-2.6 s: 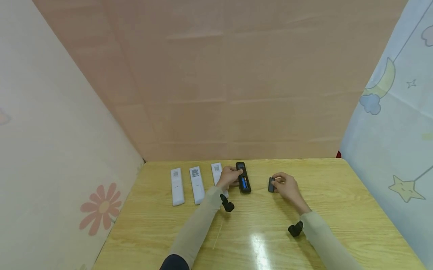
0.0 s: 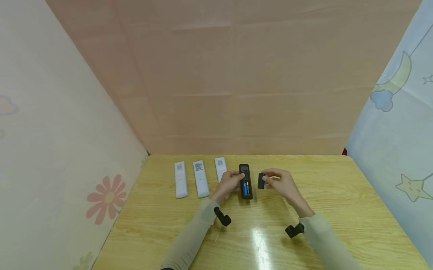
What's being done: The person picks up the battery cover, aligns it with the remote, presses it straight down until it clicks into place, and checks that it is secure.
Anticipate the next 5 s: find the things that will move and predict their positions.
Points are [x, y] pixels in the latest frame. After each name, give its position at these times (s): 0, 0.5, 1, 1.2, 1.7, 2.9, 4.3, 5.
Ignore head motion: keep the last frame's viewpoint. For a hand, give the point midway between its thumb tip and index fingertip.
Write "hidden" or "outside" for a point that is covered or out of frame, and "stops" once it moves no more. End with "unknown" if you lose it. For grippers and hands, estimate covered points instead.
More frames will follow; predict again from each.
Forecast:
black battery cover: [261, 181] [258, 182] [255, 183] [255, 183] [253, 185] stops
right hand: [267, 176] [264, 177] [262, 178] [261, 178] [259, 180] stops

